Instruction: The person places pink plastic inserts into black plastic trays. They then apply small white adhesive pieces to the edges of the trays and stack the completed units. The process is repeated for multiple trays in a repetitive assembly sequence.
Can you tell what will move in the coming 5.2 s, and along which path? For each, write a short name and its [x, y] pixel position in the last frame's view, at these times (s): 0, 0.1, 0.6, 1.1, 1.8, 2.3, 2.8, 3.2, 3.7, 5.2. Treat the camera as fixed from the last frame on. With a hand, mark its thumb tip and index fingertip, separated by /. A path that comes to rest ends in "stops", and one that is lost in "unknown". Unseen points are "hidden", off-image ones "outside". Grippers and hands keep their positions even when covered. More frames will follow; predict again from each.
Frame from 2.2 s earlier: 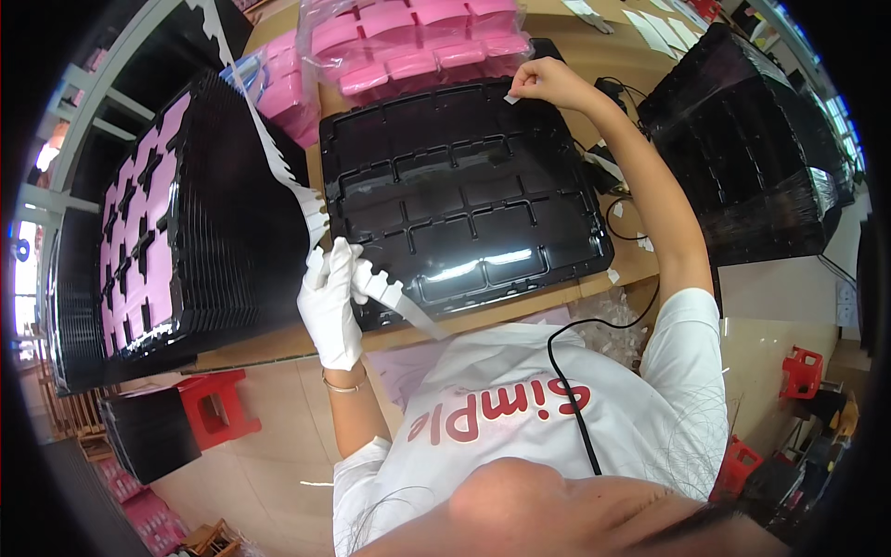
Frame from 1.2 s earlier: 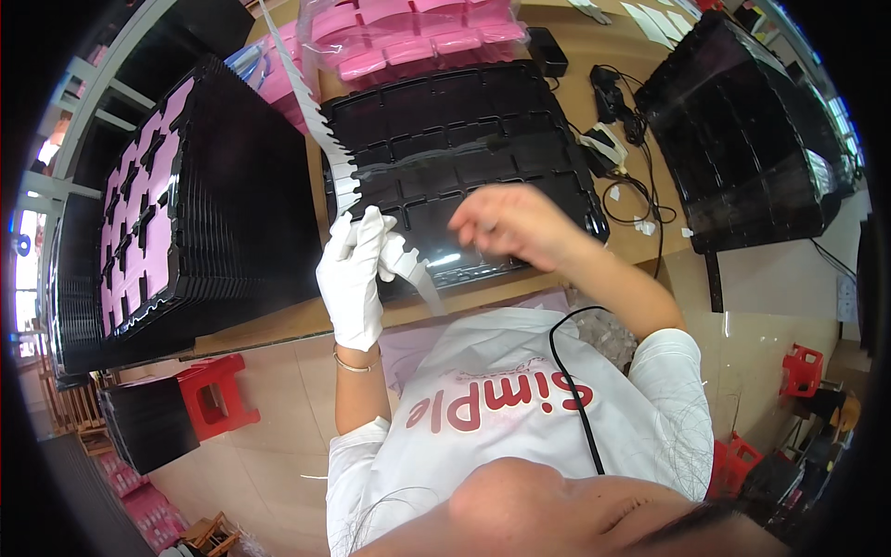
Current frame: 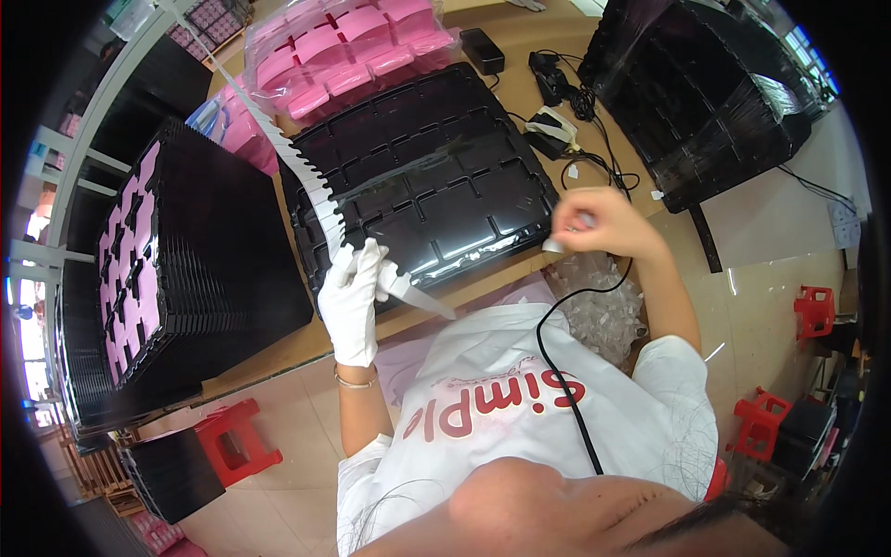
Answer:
long white strip of adhesive tabs: [306, 175] [309, 182] [297, 201] stops
black plastic tray: [415, 189] [415, 189] [415, 189] [415, 189] [415, 189] [415, 189] [415, 189] [415, 189] [414, 184] [136, 248]
pink insert sheet with cross cutouts: hidden hidden hidden [355, 32] [337, 42] [382, 102] [406, 177] [410, 174] [409, 174] [133, 248]
small white adhesive piece: [553, 245] [636, 253] hidden hidden hidden hidden hidden hidden hidden hidden
left hand: [370, 248]/[373, 244] [386, 283]/[389, 279] [268, 258]/[303, 276] [353, 86]/[349, 59] [240, 108]/[297, 92] [295, 184]/[302, 214] [334, 261]/[325, 296] [311, 196]/[290, 189] [342, 232]/[339, 205] [97, 347]/[84, 367]
right hand: [564, 242]/[569, 235] [639, 252]/[642, 248] [529, 123]/[532, 115] [382, 37]/[377, 29] [375, 39]/[382, 19] [484, 114]/[487, 95] [524, 195]/[527, 167] [509, 103]/[518, 94] [497, 157]/[480, 134] [578, 181]/[567, 143]

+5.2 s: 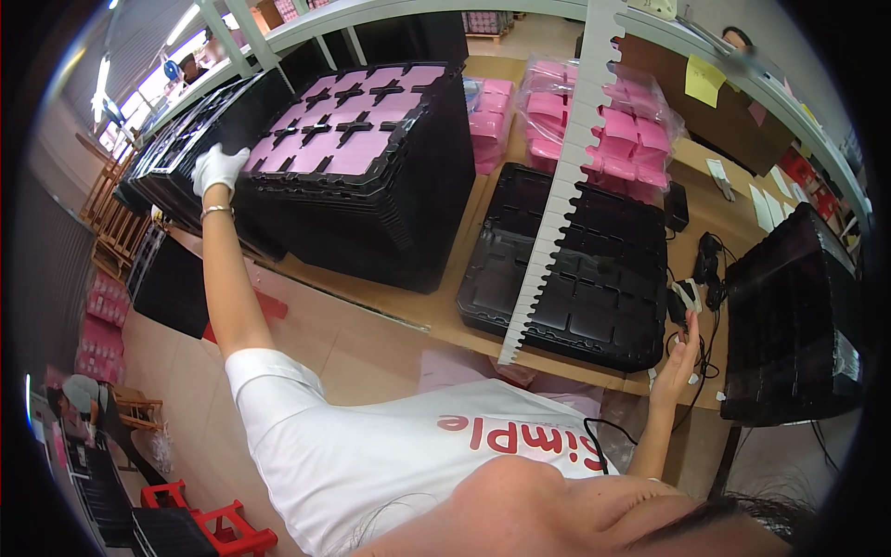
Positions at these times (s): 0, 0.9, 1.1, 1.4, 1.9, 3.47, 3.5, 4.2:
long white strip of adhesive tabs: [564, 202] [564, 202] [564, 202] [550, 242] [441, 188] [538, 238] stops
small white adhesive piece: hidden hidden hidden hidden [503, 309] [526, 188] stops
left hand: [245, 148]/[216, 147] [398, 175]/[389, 146] [404, 172]/[396, 145] [523, 324]/[522, 305] [491, 262]/[489, 267] [474, 260]/[475, 259] stops
right hand: [685, 341]/[694, 311] [604, 301]/[604, 272] [592, 304]/[590, 279] [569, 303]/[566, 282] [512, 321]/[515, 314] [532, 187]/[538, 183] stops

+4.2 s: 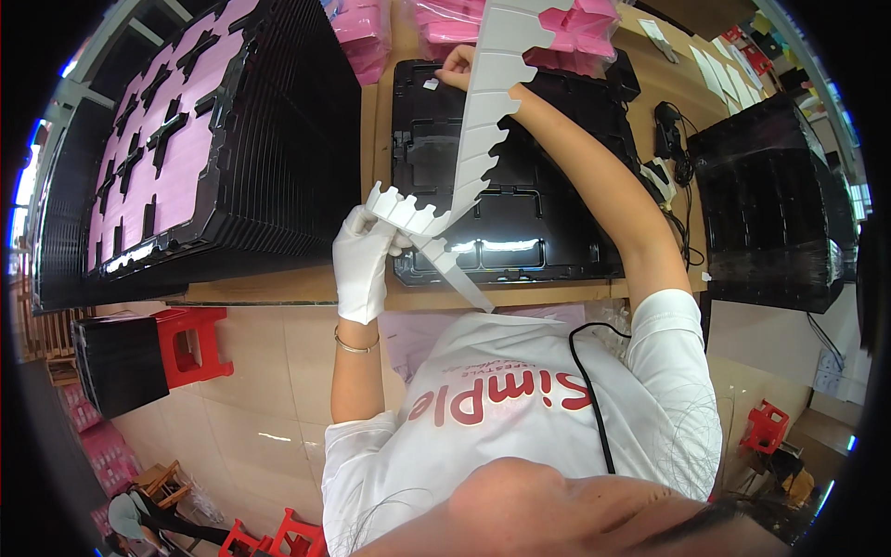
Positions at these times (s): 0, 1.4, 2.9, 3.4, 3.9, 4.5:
long white strip of adhesive tabs: [475, 160] [441, 180] [427, 181] [468, 187] [452, 173] [438, 166]
small white adhesive piece: hidden hidden hidden [434, 270] [588, 97] [581, 96]
left hand: [391, 210]/[391, 201] [373, 227]/[371, 220] [374, 246]/[373, 242] [382, 229]/[379, 219] [397, 223]/[395, 220] [401, 220]/[396, 216]
right hand: [436, 79]/[445, 71] [449, 277]/[455, 269] [453, 261]/[462, 259] [448, 274]/[450, 266] [589, 93]/[593, 92] [581, 99]/[587, 97]

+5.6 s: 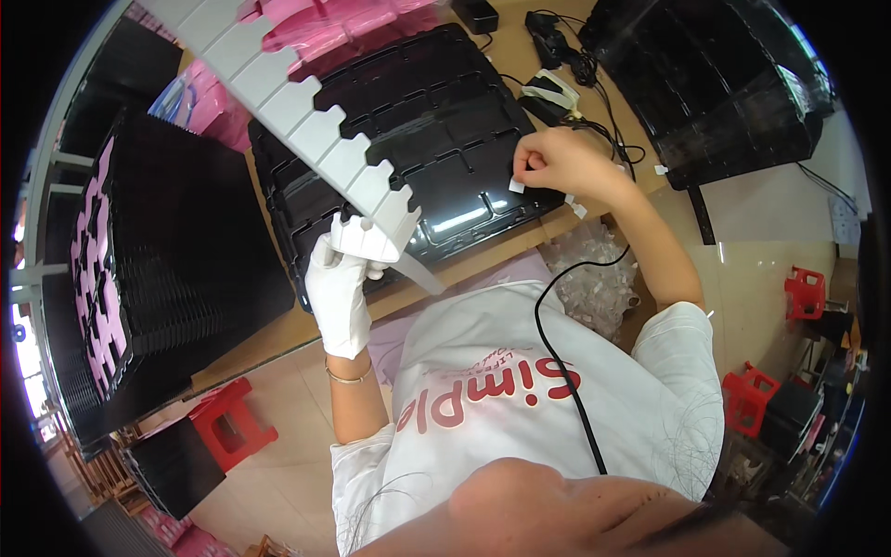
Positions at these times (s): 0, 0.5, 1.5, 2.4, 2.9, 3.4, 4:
long white strip of adhesive tabs: [358, 181] [345, 188] [366, 135] [510, 80] [414, 84] [224, 217] [207, 165]
small white adhesive piece: [517, 184] [571, 189] hidden hidden hidden hidden hidden
left hand: [362, 231]/[363, 229] [368, 235]/[361, 234] [485, 171]/[474, 178] [530, 145]/[531, 154] [526, 100]/[533, 109] [384, 340]/[380, 334] [247, 292]/[319, 321]
right hand: [523, 182]/[528, 176] [576, 181]/[582, 175] [548, 195]/[536, 183] [547, 207]/[533, 191] [548, 189]/[543, 185] [380, 10]/outside outside

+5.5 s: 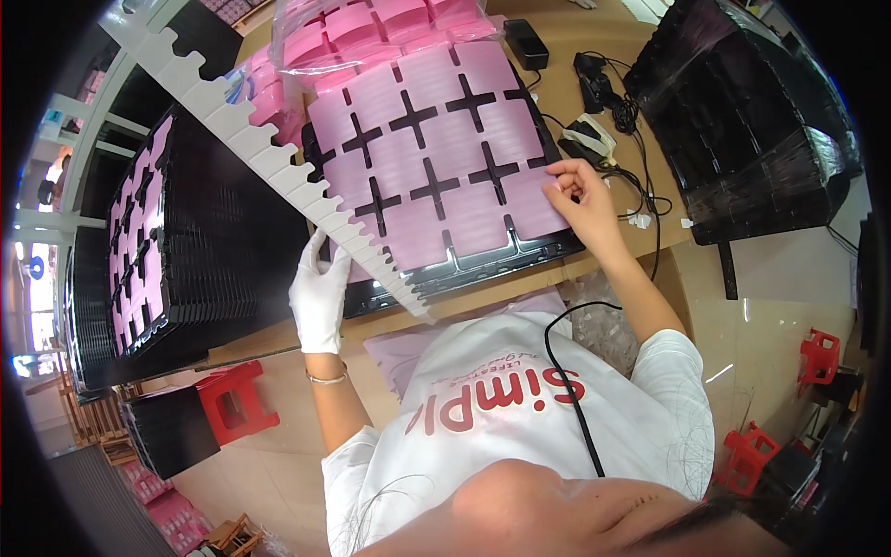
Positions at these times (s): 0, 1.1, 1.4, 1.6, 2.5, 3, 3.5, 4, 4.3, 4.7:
long white strip of adhesive tabs: [320, 209] [320, 209] [320, 209] [320, 209] [320, 209] [320, 209] [320, 209] [337, 201] [292, 222] [270, 211]
black plastic tray: [436, 188] [436, 188] [438, 185] [438, 184] [144, 218] [124, 246] [132, 244] [139, 247] stops
pink insert sheet with cross cutouts: [425, 153] [435, 174] [432, 176] [433, 176] [141, 214] [121, 243] [128, 243] [135, 246] stops
small white adhesive piece: hidden hidden hidden hidden hidden hidden hidden hidden [376, 290] [359, 215]
left hand: [346, 252]/[324, 234] [349, 184]/[343, 165] [350, 285]/[337, 268] [335, 280]/[325, 271] [91, 321]/[91, 315] [171, 271]/[166, 241] [172, 247]/[161, 224] [370, 282]/[354, 269] [333, 251]/[337, 252] [315, 247]/[318, 249]
right hand: [544, 189]/[549, 171] [507, 123]/[503, 102] [578, 233]/[559, 211] [576, 223]/[561, 189] [596, 205]/[590, 157] [553, 217]/[543, 162] [516, 240]/[489, 197] [435, 249]/[420, 227] [390, 296]/[388, 283] [366, 274]/[369, 269]

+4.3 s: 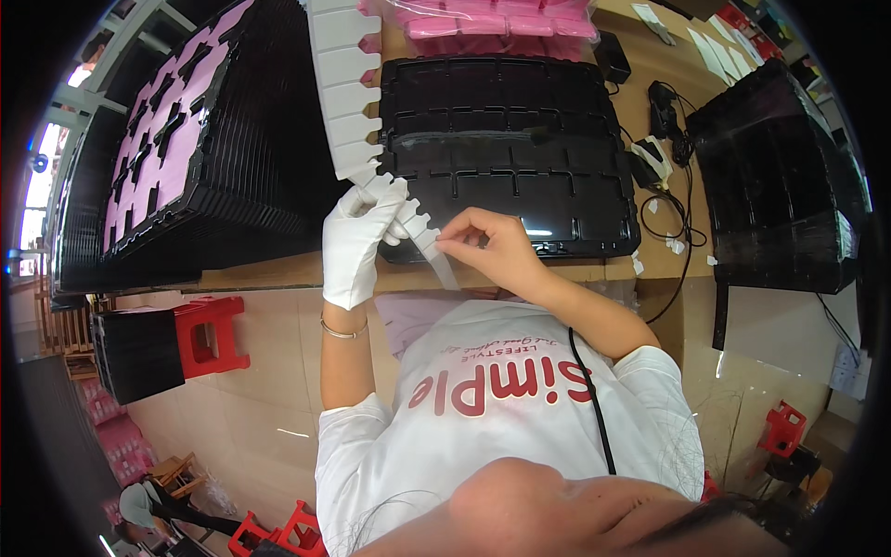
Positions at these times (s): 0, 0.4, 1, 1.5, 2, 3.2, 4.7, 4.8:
long white strip of adhesive tabs: [356, 146] [331, 130] [372, 119] [373, 124] [339, 143] [347, 168] [339, 110] [336, 107]
small white adhesive piece: [429, 240] [422, 161] [417, 87] hidden hidden hidden hidden hidden
left hand: [398, 185]/[398, 190] [373, 179]/[372, 183] [385, 186]/[385, 188] [380, 184]/[380, 191] [361, 217]/[362, 221] [375, 232]/[384, 230] [398, 171]/[404, 164] [397, 176]/[402, 169]
right hand: [443, 249]/[443, 236] [433, 218]/[439, 213] [419, 84]/[425, 78] [438, 155]/[431, 162] [424, 229]/[424, 224] [451, 239]/[434, 230] [575, 83]/[581, 82] [571, 83]/[581, 81]

